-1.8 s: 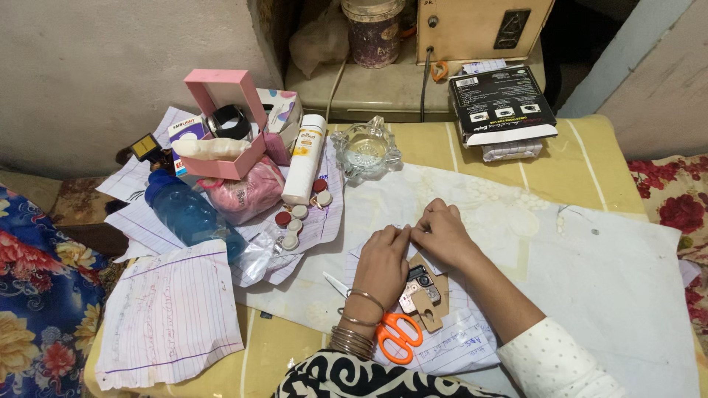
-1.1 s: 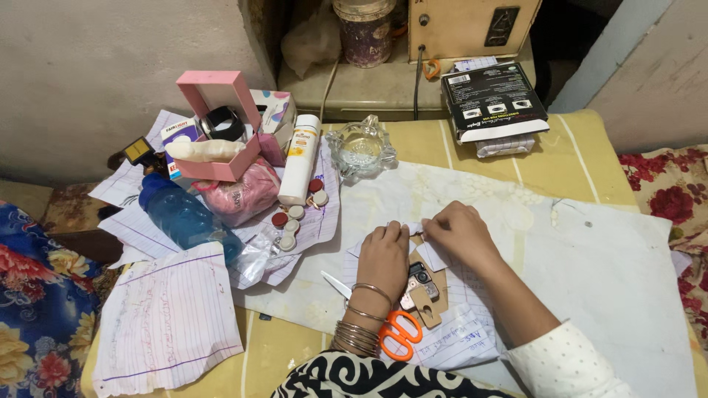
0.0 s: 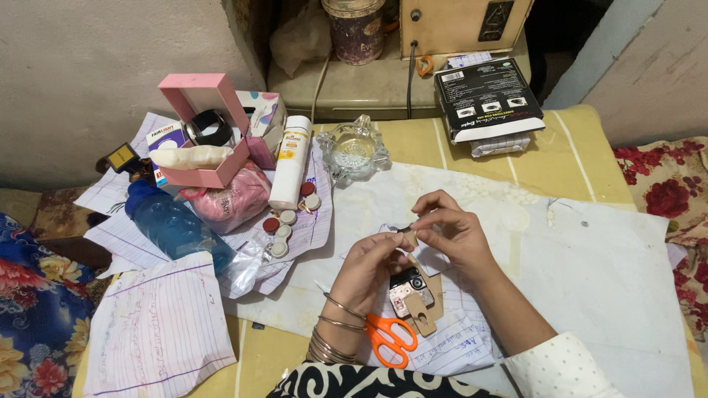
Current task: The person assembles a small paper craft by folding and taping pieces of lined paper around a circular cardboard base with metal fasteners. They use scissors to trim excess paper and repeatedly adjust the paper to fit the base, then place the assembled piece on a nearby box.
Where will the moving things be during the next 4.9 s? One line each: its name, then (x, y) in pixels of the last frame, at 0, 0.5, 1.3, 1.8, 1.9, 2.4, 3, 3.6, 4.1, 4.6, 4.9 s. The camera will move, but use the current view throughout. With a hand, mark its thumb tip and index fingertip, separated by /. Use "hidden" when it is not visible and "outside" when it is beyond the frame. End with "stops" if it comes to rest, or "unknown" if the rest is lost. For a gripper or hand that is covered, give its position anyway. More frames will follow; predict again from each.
orange-handled scissors: (377, 328) (377, 328) (377, 328) (377, 328) (377, 328) (377, 328) (377, 328) (377, 328) (377, 328) (381, 343) (359, 338)
small gold tape roll: hidden hidden hidden hidden hidden hidden hidden hidden (358, 325) (358, 325) (330, 330)
left hand: (395, 238)/(406, 245) (383, 234)/(391, 213) (405, 262)/(410, 245) (402, 262)/(407, 244) (402, 263)/(408, 242) (400, 261)/(406, 230) (404, 257)/(402, 236) (402, 265)/(412, 241) (355, 267)/(360, 248) (335, 298)/(335, 284) (300, 303)/(305, 298)
right hand: (415, 237)/(411, 227) (429, 210)/(426, 199) (423, 238)/(418, 223) (419, 245)/(415, 237) (418, 248)/(411, 239) (424, 257)/(414, 243) (427, 257)/(413, 247) (444, 252)/(424, 243) (433, 262)/(414, 240) (426, 263)/(410, 242) (432, 264)/(411, 244)

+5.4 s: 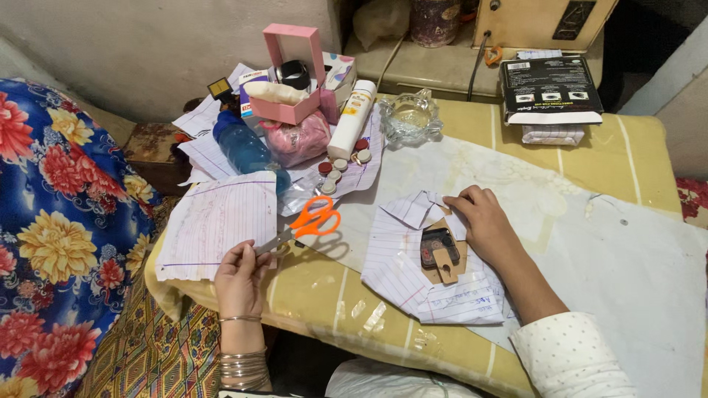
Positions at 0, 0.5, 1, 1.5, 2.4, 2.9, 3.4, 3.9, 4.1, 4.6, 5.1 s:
lined paper and cardboard craft: (434, 258) (434, 260) (448, 242) (515, 198) (476, 218) (530, 110) (635, 59) (639, 89) (631, 88) (634, 86) (525, 60)
orange-handled scissors: (299, 228) (295, 245) (317, 257) stops
flat black printed box: (550, 90) (550, 90) (550, 90) (550, 90) (550, 90) (550, 90) (550, 90) (532, 87) (531, 85) (506, 98) (485, 153)
small gold tape roll: (269, 258) (268, 263) (267, 269) (266, 275) stops
left hand: (248, 249)/(251, 245) (250, 250)/(235, 240) (267, 236)/(246, 233) (373, 240)/(371, 232) (418, 245)/(406, 221) (425, 147)/(419, 125) (437, 141)/(435, 132) (506, 111)/(491, 115) (512, 111)/(508, 115) (463, 126)/(463, 123) (447, 176)/(446, 175)
right hand: (465, 217)/(446, 199) (492, 219)/(490, 202) (499, 210)/(499, 200) (476, 231)/(475, 227) (538, 228)/(529, 224) (600, 143)/(591, 134) (669, 117)/(668, 109) (658, 155)/(661, 143) (651, 158)/(655, 145) (651, 153)/(655, 139) (563, 95)/(560, 91)

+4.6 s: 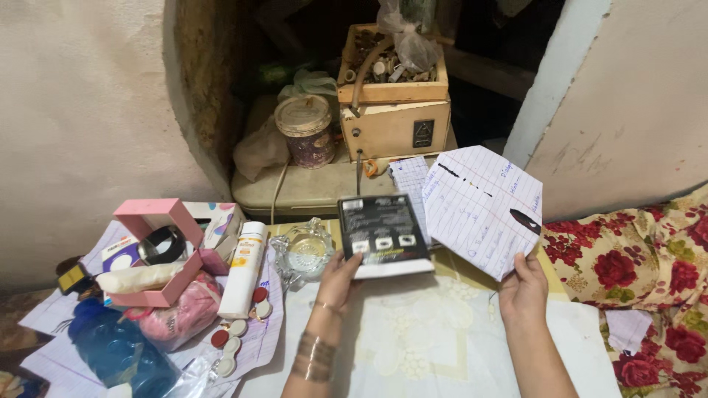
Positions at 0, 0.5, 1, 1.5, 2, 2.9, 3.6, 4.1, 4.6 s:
lined paper and cardboard craft: (482, 211) (392, 191) (343, 200) (343, 214) stops
flat black printed box: (384, 234) (378, 299) (374, 300) (381, 301) (386, 311) (499, 299) (464, 298) (329, 252) (320, 253)
left hand: (358, 255)/(359, 248) (355, 315)/(355, 308) (358, 318)/(358, 314) (360, 321)/(356, 313) (361, 329)/(359, 316) outside outside outside outside
right hand: (520, 253)/(518, 237) (436, 205)/(434, 199) (384, 211)/(381, 207) (400, 220)/(401, 213) (421, 291)/(422, 281) (530, 295)/(527, 270) (499, 297)/(495, 273) (362, 247)/(374, 232) (348, 249)/(367, 239)

